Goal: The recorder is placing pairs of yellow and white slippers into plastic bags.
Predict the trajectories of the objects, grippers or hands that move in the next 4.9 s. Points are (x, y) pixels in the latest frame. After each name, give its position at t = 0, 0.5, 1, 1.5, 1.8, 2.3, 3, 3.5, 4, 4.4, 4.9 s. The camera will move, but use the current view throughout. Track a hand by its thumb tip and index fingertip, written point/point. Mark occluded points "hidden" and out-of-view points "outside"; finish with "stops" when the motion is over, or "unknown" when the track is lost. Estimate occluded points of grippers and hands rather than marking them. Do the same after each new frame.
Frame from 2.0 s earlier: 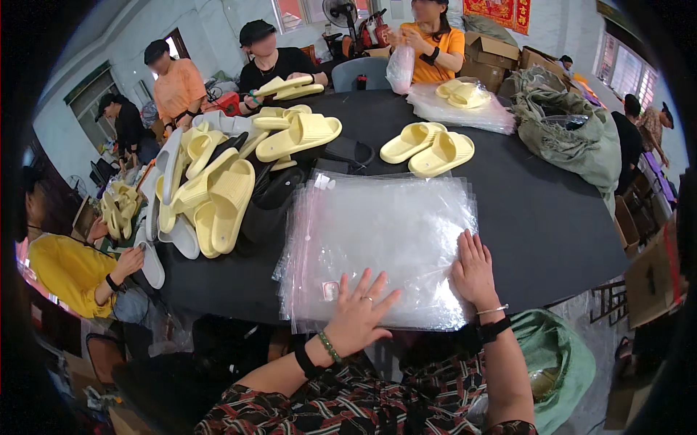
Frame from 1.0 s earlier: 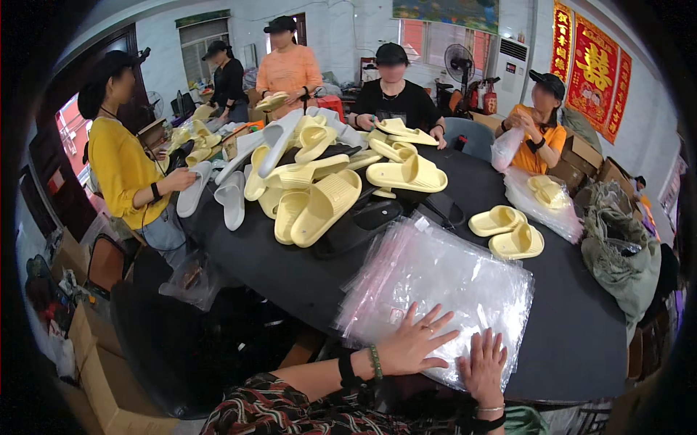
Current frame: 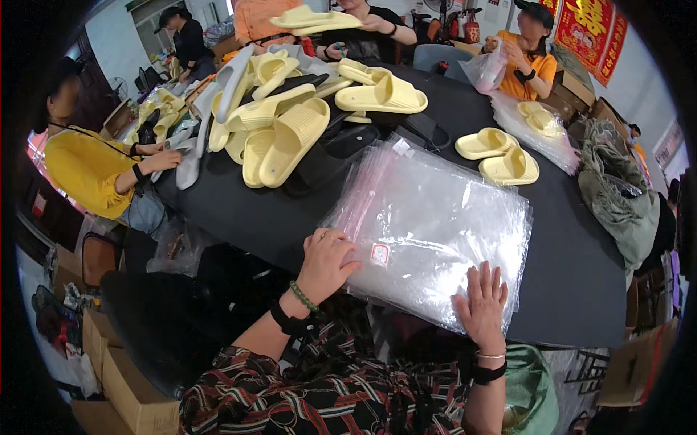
pair of yellow slippers: hidden hidden hidden hidden hidden hidden (523, 421) (523, 421) (518, 419) (541, 423) (609, 347)
clear plastic zip bag: hidden hidden hidden hidden hidden hidden hidden hidden (496, 415) (520, 424) (613, 332)
left hand: (355, 263)/(352, 249) (352, 258)/(348, 252) (369, 249)/(359, 241) (356, 248)/(354, 225) (394, 266)/(402, 244) (435, 311)/(448, 283) (418, 295)/(431, 268) (414, 292)/(420, 257) (409, 291)/(416, 258) (416, 291)/(426, 263) (438, 310)/(447, 280)

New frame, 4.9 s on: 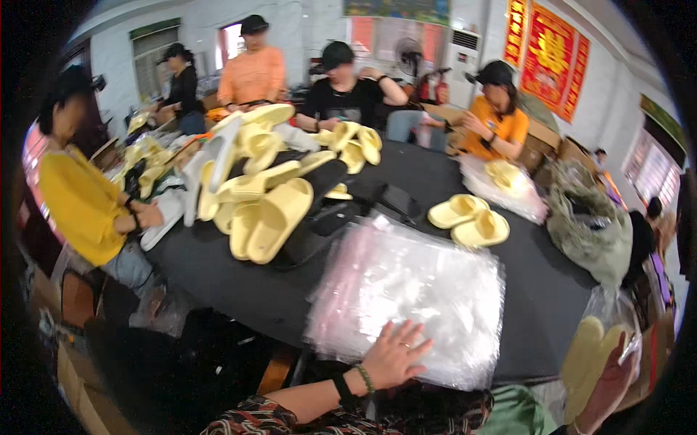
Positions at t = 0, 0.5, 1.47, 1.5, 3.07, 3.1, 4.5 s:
pair of yellow slippers: (594, 364) (402, 308) (406, 298) (408, 298) (426, 309) stops
clear plastic zip bag: (597, 350) (387, 314) (419, 300) (422, 301) (437, 308) (438, 308) (451, 310)
left hand: (424, 366)/(431, 339) (411, 367)/(425, 350) (419, 369)/(412, 353) (421, 369)/(414, 352) (388, 221)/(374, 235) (389, 221)/(377, 238) (417, 308)/(426, 299)
right hand: (634, 360)/(634, 336) (372, 393)/(362, 371) (453, 336)/(464, 320) (460, 334)/(469, 319) (467, 324)/(483, 303) stops

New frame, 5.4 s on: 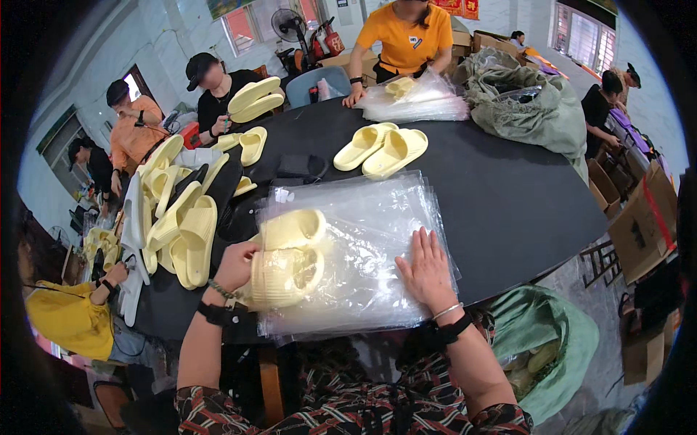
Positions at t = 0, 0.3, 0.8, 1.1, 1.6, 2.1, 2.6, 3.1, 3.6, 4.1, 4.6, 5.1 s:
pair of yellow slippers: (278, 261) (187, 214) (379, 233) (383, 248) (284, 251) (321, 240) (336, 260) (326, 251) (376, 226) (309, 243) (345, 274) (252, 238)
left hand: (264, 258)/(262, 251) (179, 228)/(174, 217) (385, 236)/(379, 222) (381, 236)/(378, 227) (276, 246)/(270, 240) (312, 243)/(311, 234) (330, 256)/(324, 248) (316, 245)/(311, 243) (374, 213)/(370, 214) (305, 232)/(296, 235) (333, 277)/(324, 274) (230, 253)/(234, 244)
right hand: (399, 260)/(420, 232) (395, 262)/(421, 232) (400, 266)/(406, 240) (406, 264)/(412, 237) (411, 257)/(424, 231) (412, 257)/(425, 231) (413, 257)/(425, 231) (412, 258)/(425, 232) (411, 258)/(424, 234) (410, 258)/(422, 233) (417, 256)/(427, 233) (421, 256)/(430, 233)

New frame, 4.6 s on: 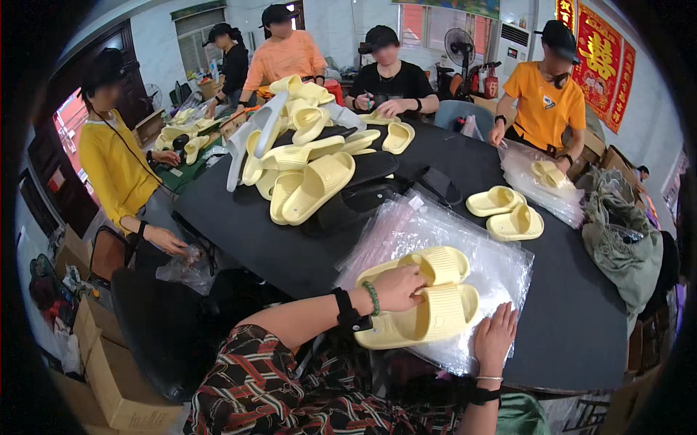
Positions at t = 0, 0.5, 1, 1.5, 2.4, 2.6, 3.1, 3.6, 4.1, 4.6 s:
pair of yellow slippers: (419, 298) (365, 218) (341, 129) (374, 138) stops
left hand: (422, 296)/(415, 289) (353, 221)/(360, 215) (325, 119)/(326, 99) (438, 326)/(443, 295) (432, 326)/(439, 298) (438, 329)/(445, 297) (426, 328)/(442, 304) (417, 317)/(428, 290) (416, 314)/(424, 283) (419, 315)/(431, 289)
right hand: (489, 320)/(506, 306) (491, 322)/(508, 308) (489, 321)/(506, 307) (489, 322)/(507, 307) (462, 340)/(482, 316) (456, 340)/(477, 317) (526, 386)/(532, 375) outside outside outside

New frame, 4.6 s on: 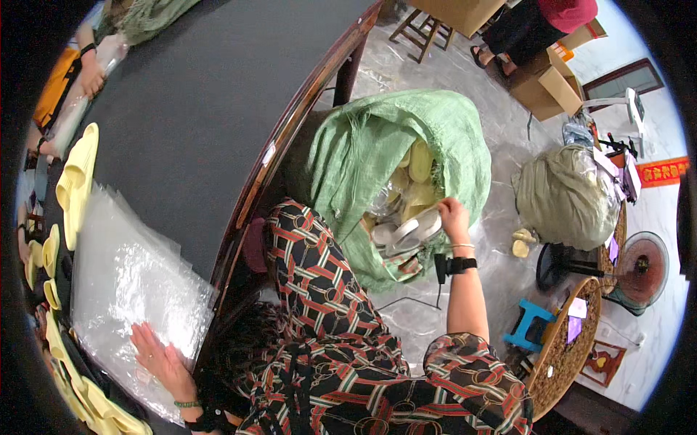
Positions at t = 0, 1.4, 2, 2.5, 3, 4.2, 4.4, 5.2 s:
white slippers in a clear bag: (409, 231) (118, 338) (116, 347) (111, 345) (112, 344) (108, 353) (111, 338) (110, 344)
left hand: (167, 343)/(143, 323) (188, 327)/(181, 315) (188, 326)/(175, 321) (190, 326)/(187, 327) (188, 325)/(182, 324) (191, 329)/(175, 319) (189, 326)/(178, 320) (189, 323)/(189, 327)
right hand: (440, 204)/(441, 204) (68, 303)/(56, 278) (152, 292)/(146, 258) (171, 260)/(152, 219) (179, 256)/(163, 233) (121, 265)/(122, 230) (136, 251)/(135, 214) (142, 202)/(146, 192)

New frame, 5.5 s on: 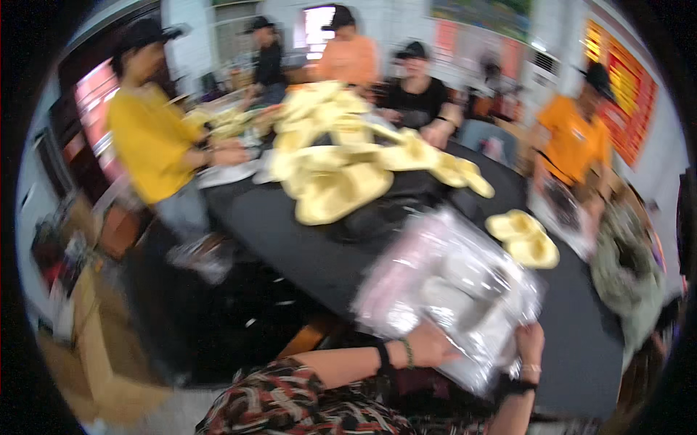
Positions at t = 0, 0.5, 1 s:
left hand: (457, 356)/(446, 348) (461, 355)/(456, 340) (440, 293)/(442, 280)
right hand: (521, 325)/(522, 326) (528, 314)/(539, 309) (510, 316)/(519, 305)

